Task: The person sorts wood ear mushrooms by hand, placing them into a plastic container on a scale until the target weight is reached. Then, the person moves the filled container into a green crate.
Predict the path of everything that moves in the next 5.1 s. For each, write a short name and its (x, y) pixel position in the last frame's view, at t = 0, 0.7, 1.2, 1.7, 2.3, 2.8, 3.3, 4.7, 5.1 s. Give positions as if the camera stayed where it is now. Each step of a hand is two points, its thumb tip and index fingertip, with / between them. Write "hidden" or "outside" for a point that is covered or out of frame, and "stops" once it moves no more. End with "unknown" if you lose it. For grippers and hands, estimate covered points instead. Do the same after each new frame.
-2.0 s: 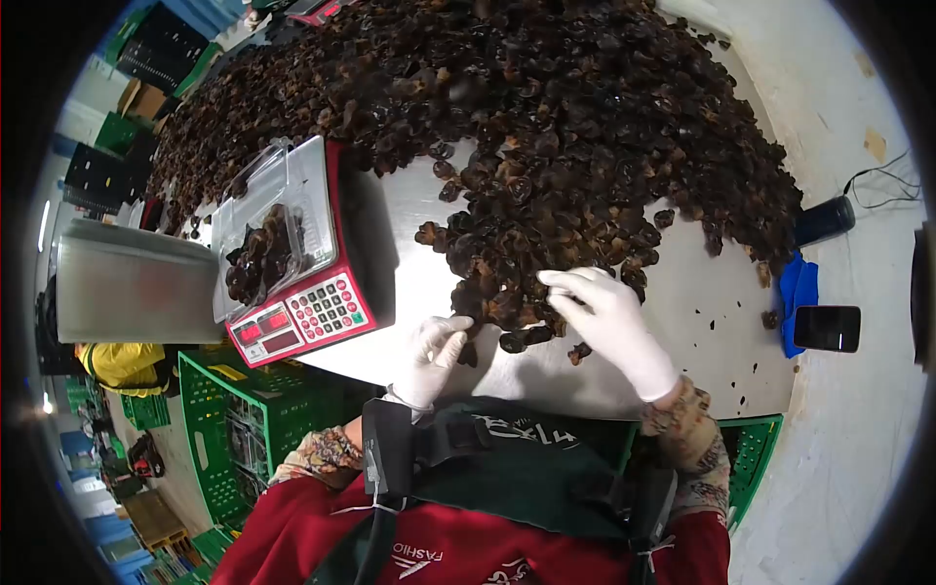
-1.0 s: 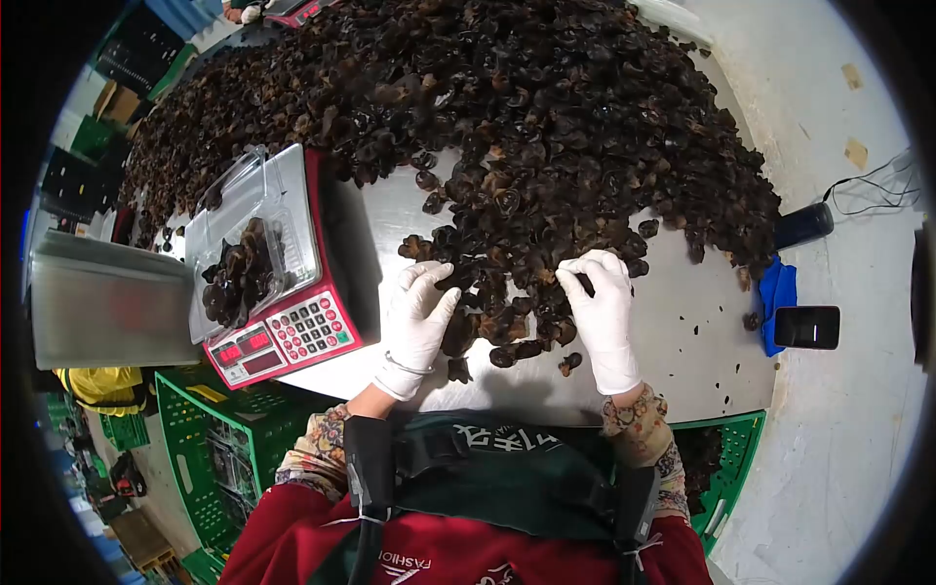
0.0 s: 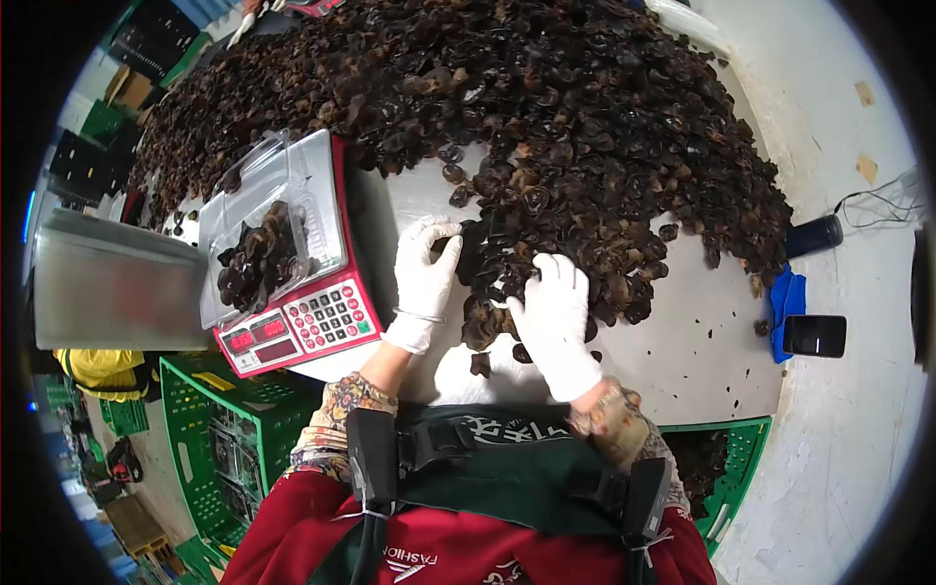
left hand: (456, 243)/(453, 231) (493, 231)/(491, 212) (552, 272)/(546, 247) (504, 206)/(500, 194) (527, 230)/(519, 212) (511, 290)/(509, 285) (537, 222)/(538, 205) (485, 371)/(458, 298) (470, 369)/(448, 308)
right hand: (515, 302)/(533, 289) (566, 402)/(558, 374) (571, 319)/(568, 301) (636, 311)/(633, 304) (717, 312)/(717, 306) (558, 259)/(570, 263) (695, 426)/(693, 442) (609, 377)/(618, 354) (580, 341)/(603, 304)

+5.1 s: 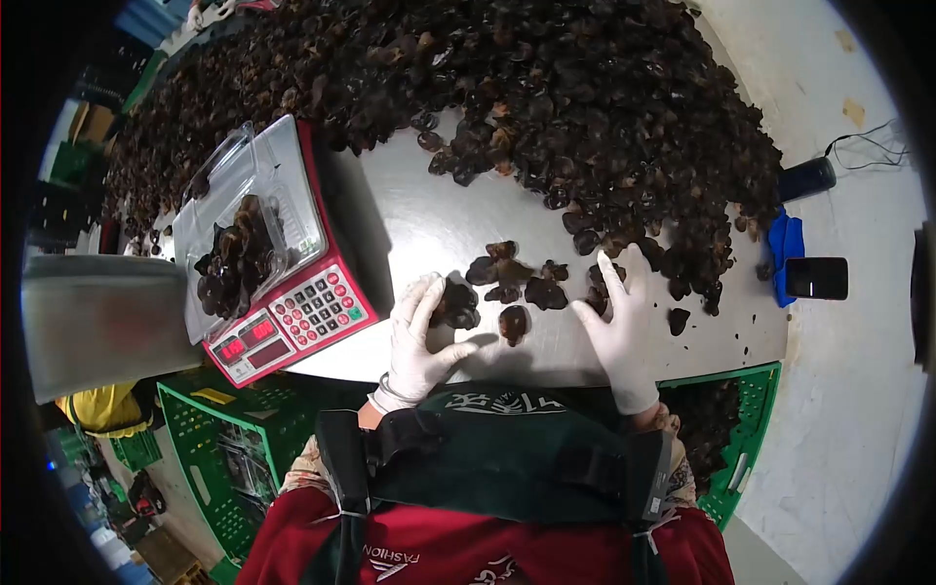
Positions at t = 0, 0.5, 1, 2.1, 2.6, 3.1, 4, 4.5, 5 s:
handful of wood ear mushrooms: (505, 290) (491, 296) (455, 314) (440, 288) (454, 295) stops
left hand: (472, 343)/(441, 281) (469, 346)/(441, 282) (470, 343)/(434, 270) (457, 346)/(394, 273) (456, 347)/(398, 278) (456, 345)/(405, 279) (460, 353)/(451, 305) (466, 349)/(458, 309) (417, 301)/(441, 308)
right hand: (584, 300)/(604, 258) (531, 305)/(537, 263) (468, 321)/(450, 288) (444, 255)/(429, 225) (476, 200)/(485, 187) (535, 251)/(526, 254) (461, 331)/(458, 329) (469, 332)/(453, 323) (458, 328)/(449, 301)

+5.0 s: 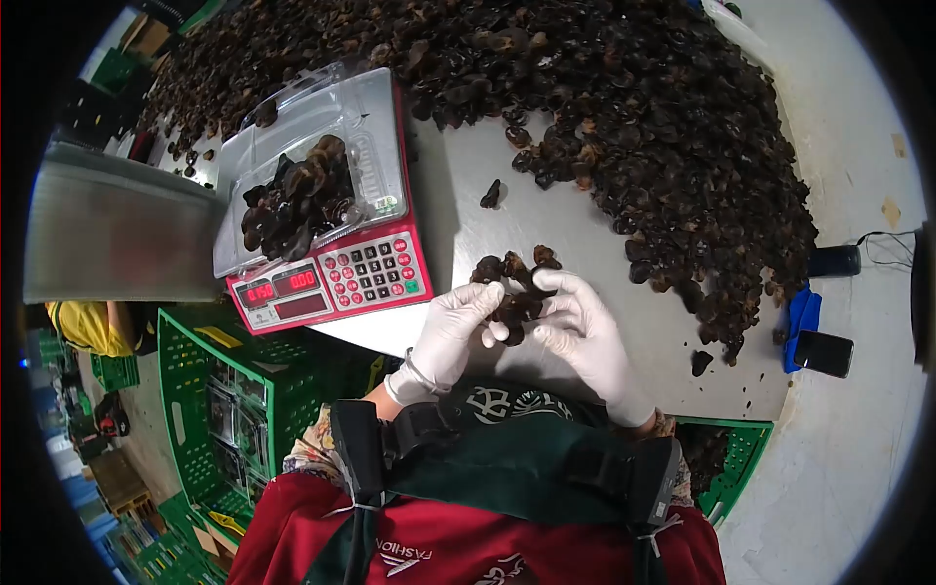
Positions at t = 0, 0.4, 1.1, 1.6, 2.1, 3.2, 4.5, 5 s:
clear plastic clamshell container: (298, 180) (298, 180) (298, 180) (298, 180) (298, 180) (298, 180) (275, 181) (259, 177)
handful of wood ear mushrooms: (516, 292) (519, 295) (509, 294) (524, 292) (538, 288) (392, 169) (307, 197) (307, 197)
small pointed wood ear mushroom piece: (491, 195) (491, 195) (491, 195) (485, 215) hidden hidden hidden hidden
left hand: (492, 290)/(510, 302) (499, 302)/(511, 300) (507, 362)/(479, 273) (513, 346)/(489, 258) (514, 302)/(517, 251) (279, 221)/(244, 151) (224, 140)/(218, 117) (271, 135)/(270, 117)
right hand: (531, 325)/(525, 297) (536, 311)/(527, 291) (533, 311)/(530, 280) (512, 211)/(497, 197) (534, 304)/(526, 269) (352, 180)/(344, 149) (532, 272)/(524, 235) (430, 199)/(413, 182)

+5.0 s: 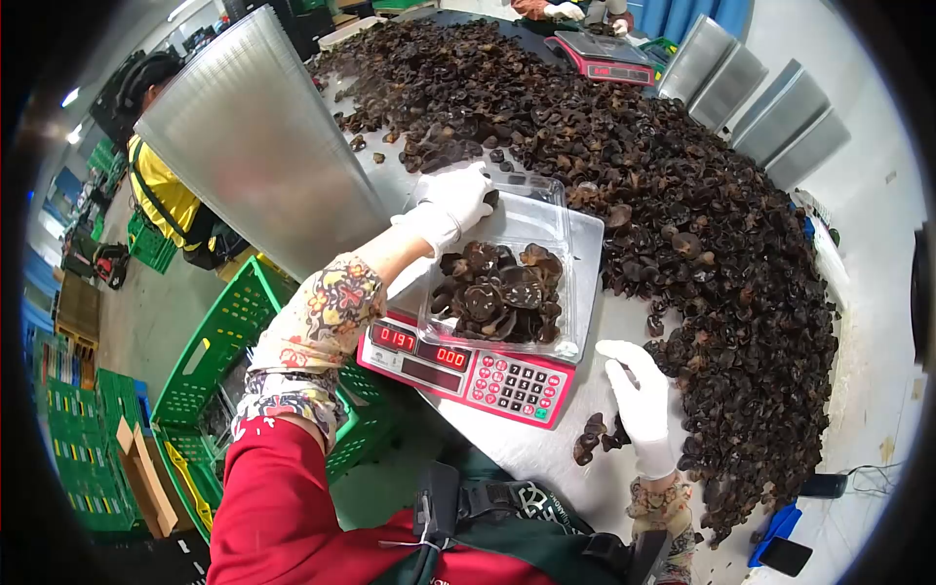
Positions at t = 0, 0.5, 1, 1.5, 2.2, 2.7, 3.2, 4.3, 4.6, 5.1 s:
clear plastic clamshell container: (499, 269) (499, 269) (499, 268) (512, 295) (528, 295) (371, 357) (237, 504) (258, 429) (251, 413) hidden
dark wood ear mushroom piece: (490, 197) (609, 296) hidden hidden hidden hidden hidden hidden hidden hidden
small heap of wood ear mushrooms: (601, 436) (601, 436) (601, 436) (601, 436) (601, 436) (601, 436) (601, 436) (601, 436) (596, 433) (580, 454)
left hand: (485, 210)/(489, 191) (598, 310)/(626, 278) (455, 194)/(426, 173) (445, 286)/(438, 272) (456, 313)/(463, 282) (318, 363)/(337, 345) (211, 500)/(227, 505) (277, 428)/(266, 410) (256, 391)/(245, 387) (236, 161)/(206, 119)
right hand: (610, 367)/(606, 349) (647, 379)/(638, 332) (621, 441)/(622, 423) (608, 361)/(587, 338) (587, 339)/(581, 313) (451, 448)/(454, 385) (572, 419)/(565, 400) (667, 412)/(675, 391) (594, 447)/(636, 405) (660, 490)/(678, 475)

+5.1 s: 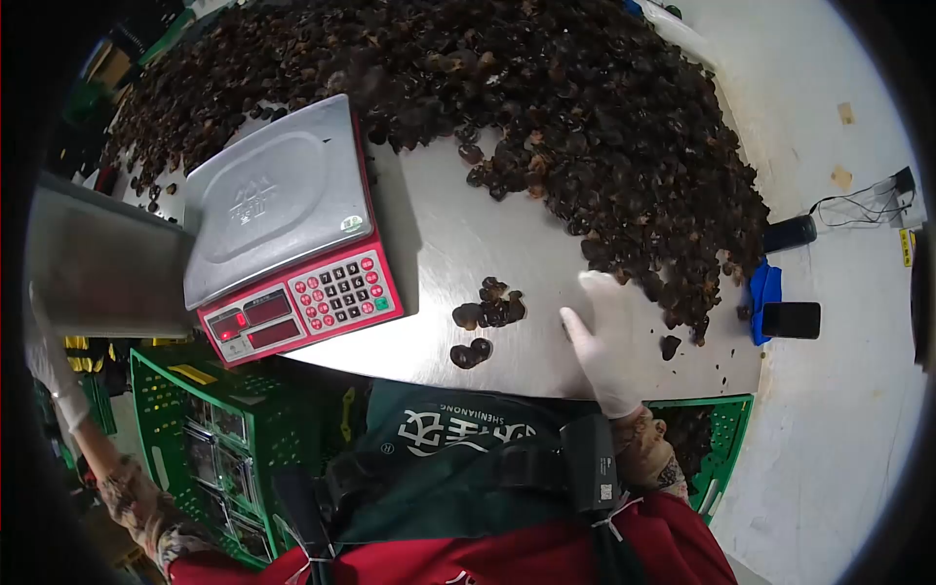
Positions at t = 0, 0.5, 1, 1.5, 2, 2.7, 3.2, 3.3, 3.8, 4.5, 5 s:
clear plastic clamshell container: hidden hidden hidden (69, 175) (279, 193) stops
small heap of wood ear mushrooms: (486, 317) (486, 317) (486, 317) (486, 317) (513, 310) (516, 314) (524, 312) stops
right hand: (570, 313)/(578, 287) (602, 287)/(615, 265) (620, 261)/(638, 239) (611, 271)/(629, 242) (542, 324)/(555, 287) (625, 270)/(631, 250) (673, 352)/(673, 350) (663, 287)/(666, 288) (613, 245)/(623, 239) (564, 213)/(574, 193) (579, 204)/(604, 166)

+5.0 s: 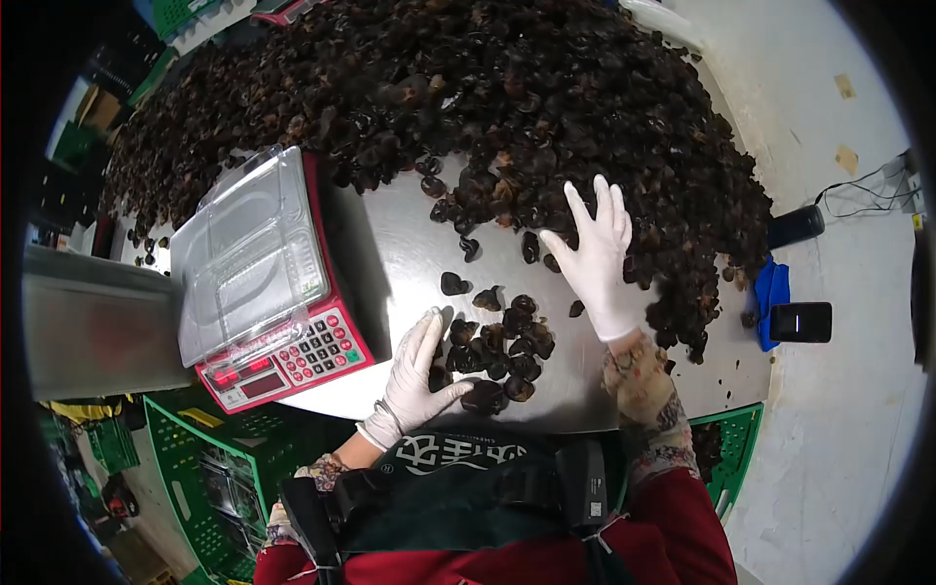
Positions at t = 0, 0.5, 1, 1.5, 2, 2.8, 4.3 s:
right hand: (548, 232)/(571, 186) (504, 312)/(507, 265) (549, 259)/(540, 251) (538, 290)/(536, 265) (554, 294)/(553, 273) (507, 296)/(515, 295) (497, 227)/(510, 229)

